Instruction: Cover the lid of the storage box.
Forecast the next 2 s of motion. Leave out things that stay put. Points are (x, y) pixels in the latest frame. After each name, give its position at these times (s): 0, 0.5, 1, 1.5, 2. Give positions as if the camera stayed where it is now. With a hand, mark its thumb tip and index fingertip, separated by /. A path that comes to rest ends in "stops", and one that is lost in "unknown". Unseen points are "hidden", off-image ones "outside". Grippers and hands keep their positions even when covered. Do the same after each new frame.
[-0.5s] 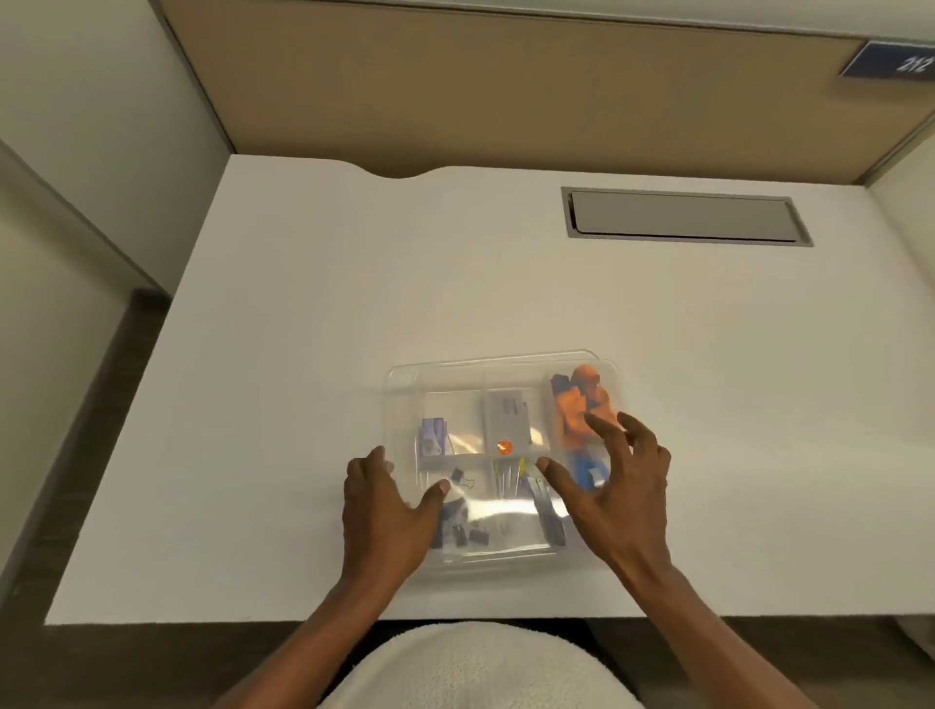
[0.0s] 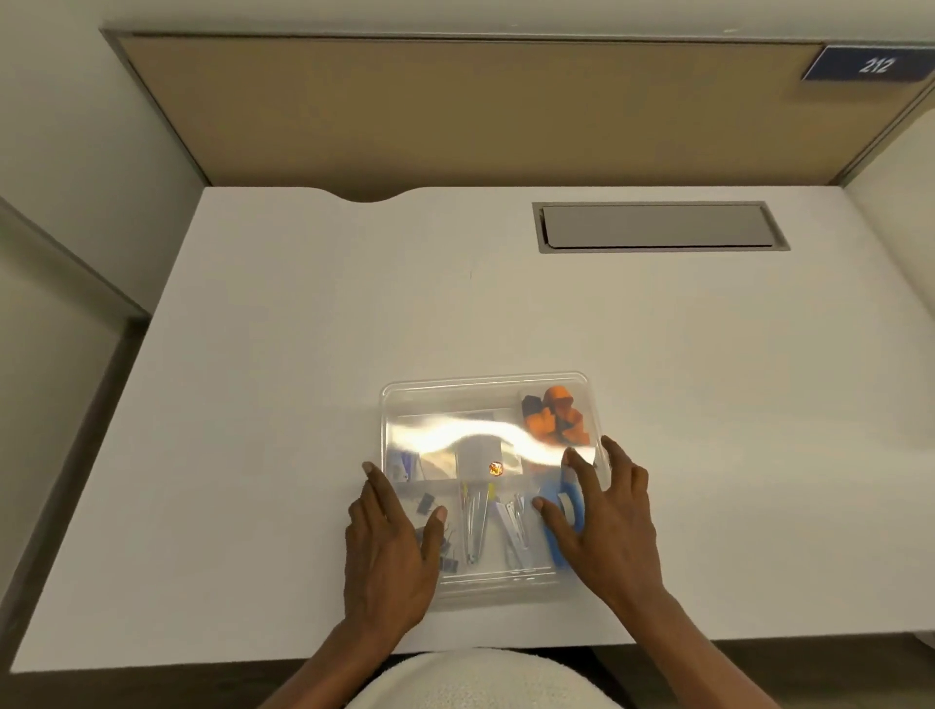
left hand: (436, 507)/(365, 463) (473, 538)/(383, 462) (484, 569)/(394, 469) (485, 551)/(404, 449) (481, 518)/(405, 418)
right hand: (538, 498)/(570, 449) (543, 502)/(572, 455) (551, 516)/(585, 455) stops

